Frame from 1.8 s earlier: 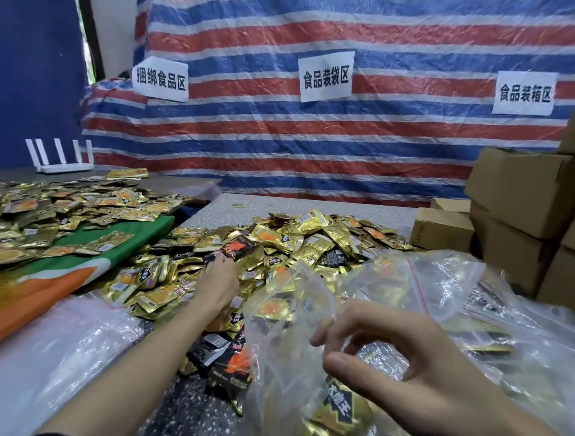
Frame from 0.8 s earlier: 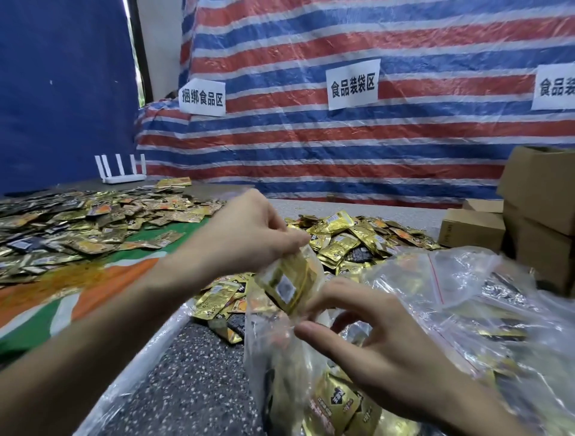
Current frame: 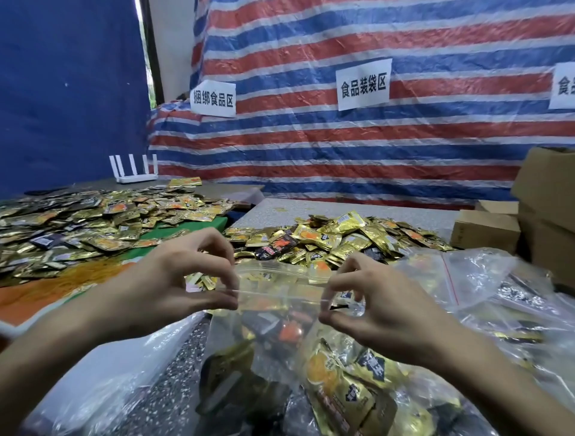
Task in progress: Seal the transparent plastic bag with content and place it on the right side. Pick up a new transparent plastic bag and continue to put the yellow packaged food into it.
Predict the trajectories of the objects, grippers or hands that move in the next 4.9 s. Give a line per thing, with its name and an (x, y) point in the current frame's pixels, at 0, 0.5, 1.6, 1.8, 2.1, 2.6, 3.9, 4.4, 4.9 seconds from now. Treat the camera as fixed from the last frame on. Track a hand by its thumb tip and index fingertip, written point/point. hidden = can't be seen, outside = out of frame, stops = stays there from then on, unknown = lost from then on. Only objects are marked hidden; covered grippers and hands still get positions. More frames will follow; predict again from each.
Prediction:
transparent zip bag: (261, 346) (249, 342) (261, 353) (258, 353) (259, 348) (268, 324) (297, 323) (439, 270) (431, 306)
gold snack packet bundle: (229, 373) (235, 366) (256, 360) (255, 361) (254, 362) (255, 352) (258, 340) (379, 272) hidden
left hand: (243, 308)/(238, 304) (207, 287)/(218, 264) (246, 280)/(244, 283) (242, 285)/(243, 285) (243, 284)/(246, 295) (231, 273)/(237, 278) (241, 253)/(248, 257) (393, 200)/(393, 213) (378, 263)/(388, 254)
right hand: (309, 315)/(321, 310) (329, 286)/(318, 290) (239, 281)/(246, 280) (240, 283)/(245, 284) (241, 283)/(247, 284) (274, 275)/(277, 276) (362, 305)/(384, 319) (460, 287)/(502, 316) (406, 289)/(427, 298)

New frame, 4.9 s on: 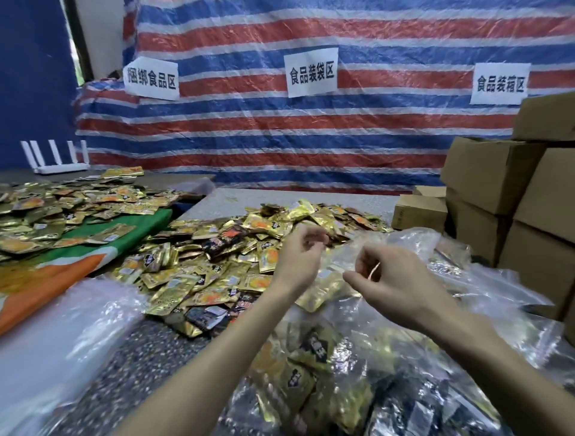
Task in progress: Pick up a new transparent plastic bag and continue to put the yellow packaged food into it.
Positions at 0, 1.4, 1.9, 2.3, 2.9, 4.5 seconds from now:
transparent zip bag with red strip: hidden (187, 311) (208, 333) (206, 325) (183, 331) (231, 278)
left hand: (319, 246)/(329, 237) (134, 325)/(162, 331) (159, 299)/(167, 301) (184, 304)/(175, 309) (132, 274)/(138, 305) (208, 258)/(209, 244)
right hand: (343, 269)/(362, 277) (227, 316)/(215, 252) (216, 310)/(222, 318) (211, 309)/(224, 313) (239, 288)/(223, 214) (253, 271)/(249, 274)

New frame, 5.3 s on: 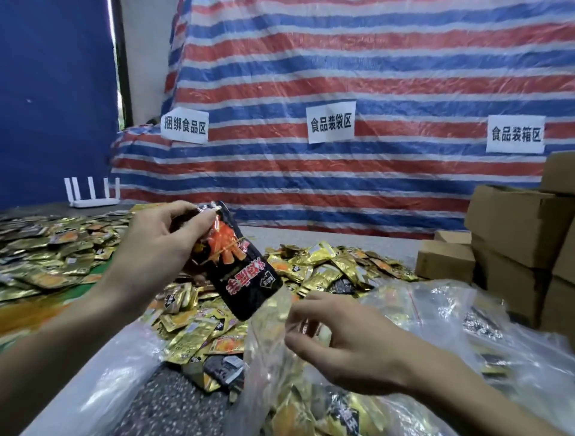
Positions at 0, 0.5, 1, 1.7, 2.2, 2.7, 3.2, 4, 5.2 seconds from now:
transparent zip bag with red strip: (265, 369) (228, 370) (245, 362) (258, 328) (261, 324) (265, 321) (272, 360) outside outside
black and red snack packet bundle: (232, 261) (246, 312) (254, 393) hidden hidden hidden hidden outside hidden
gold snack packet bundle: hidden hidden hidden hidden (250, 289) (235, 270) (227, 231) outside outside
left hand: (215, 211)/(224, 223) (257, 256)/(239, 273) (219, 248)/(223, 244) (247, 303)/(239, 279) (249, 308)/(239, 290) (220, 274)/(223, 283) (192, 214)/(199, 238) (303, 328)/(262, 362) outside
right hand: (282, 333)/(286, 337) (256, 329)/(262, 333) (274, 330)/(286, 343) (279, 339)/(285, 332) unknown

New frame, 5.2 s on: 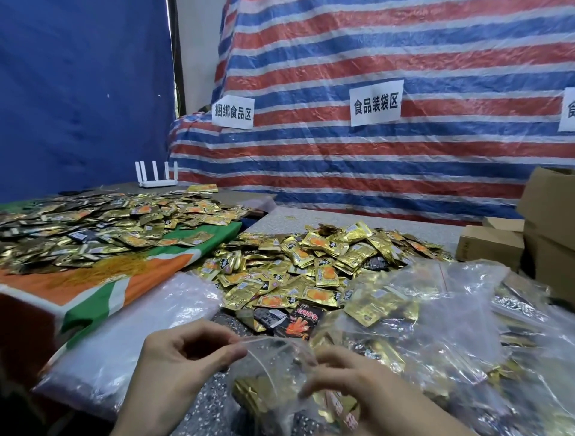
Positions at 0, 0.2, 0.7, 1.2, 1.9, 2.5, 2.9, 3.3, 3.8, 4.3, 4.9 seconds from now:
transparent zip bag with red strip: (274, 387) (273, 383) (297, 371) (274, 350) (266, 346) (268, 349) (262, 346) (254, 352) (253, 363) (252, 350) (290, 330)
black and red snack packet bundle: hidden hidden hidden (260, 381) (245, 385) (249, 385) (240, 371) (248, 381) (240, 396) (240, 391) (270, 354)
gold snack packet bundle: (261, 396) (263, 393) (297, 388) (268, 377) (254, 362) (255, 363) (259, 359) (248, 369) (244, 379) (245, 368) (270, 336)
left hand: (247, 361)/(241, 344) (239, 369)/(232, 351) unknown
right hand: (305, 419)/(283, 384) (319, 392)/(312, 390) (330, 341)/(322, 345) (327, 311)/(315, 313) (339, 308)/(326, 288) (340, 308)/(332, 302) (263, 302)/(260, 290) (265, 297)/(265, 299) (260, 300)/(267, 309) (307, 318)/(313, 331) (353, 337)/(369, 354)

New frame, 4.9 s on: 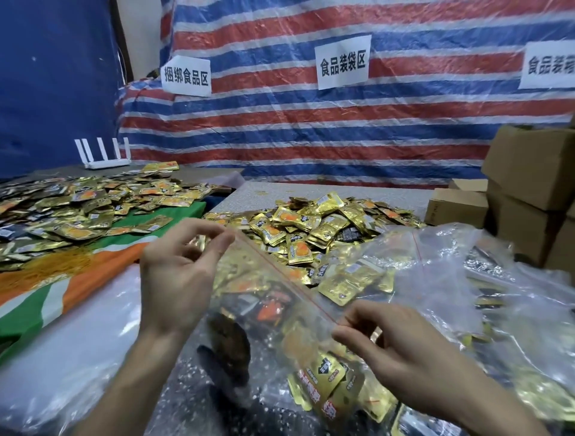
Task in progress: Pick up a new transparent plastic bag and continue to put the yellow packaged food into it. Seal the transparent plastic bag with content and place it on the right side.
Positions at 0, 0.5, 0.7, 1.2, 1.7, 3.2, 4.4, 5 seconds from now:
transparent zip bag with red strip: (252, 333) (451, 267) (444, 266) (432, 253) stops
black and red snack packet bundle: (220, 378) (390, 284) (420, 268) (403, 264) stops
transparent zip bag: hidden hidden hidden hidden (97, 339) (291, 248) (313, 262) (311, 263)
left hand: (231, 231)/(230, 230) (431, 238)/(426, 223) (410, 262)/(405, 258) (230, 271)/(232, 266) (123, 300)/(119, 327) (278, 221)/(270, 236) unknown
right hand: (328, 329)/(346, 345) (471, 298)/(479, 316) (458, 270)/(484, 269) (320, 278)/(321, 270) (325, 312)/(331, 292) (314, 240)/(333, 248) (313, 246)/(317, 244) (308, 251)/(309, 251)

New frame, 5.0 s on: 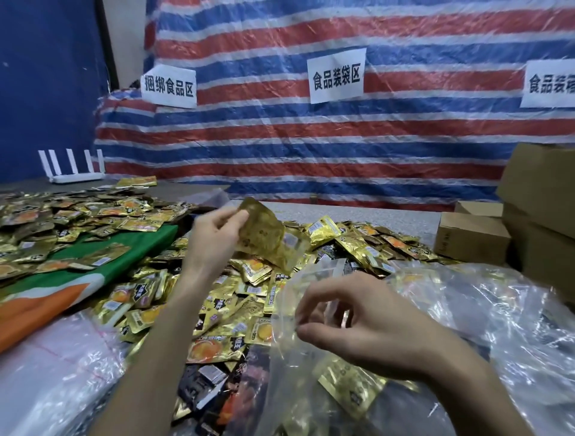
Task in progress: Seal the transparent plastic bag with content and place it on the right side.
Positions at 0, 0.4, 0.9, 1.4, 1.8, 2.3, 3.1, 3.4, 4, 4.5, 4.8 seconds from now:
transparent zip bag: (301, 351) (287, 369) (292, 350) (293, 329) (297, 322) (296, 335) (283, 378) (271, 380) (271, 371) (261, 338) (245, 328)
gold snack packet bundle: (268, 236) (269, 247) (295, 270) (293, 361) (302, 355) (299, 361) (288, 387) (271, 405) (272, 394) (257, 384) (240, 369)
gold and orange snack packet bundle: (277, 247) (277, 247) (277, 247) (277, 247) (274, 244) (270, 242) (251, 248) (273, 259) (264, 294) (255, 329) (251, 316)
left hand: (244, 210)/(259, 220) (226, 187)/(233, 218) (289, 236)/(284, 264) (258, 217)/(263, 212) (284, 264)/(288, 243) (266, 257)/(249, 246) (264, 219)/(239, 192) (296, 237)/(269, 227) (321, 244)/(299, 246) (259, 281)/(259, 288) (206, 252)/(220, 251)
right hand: (296, 329)/(297, 327) (284, 344)/(283, 340) (291, 328)/(287, 324) (311, 316)/(327, 321) (305, 318)/(314, 317) (305, 320)/(315, 323) (300, 330)/(291, 330) (278, 333)/(276, 331) (279, 330)/(274, 328) (272, 320)/(292, 296) (300, 287)/(305, 285)

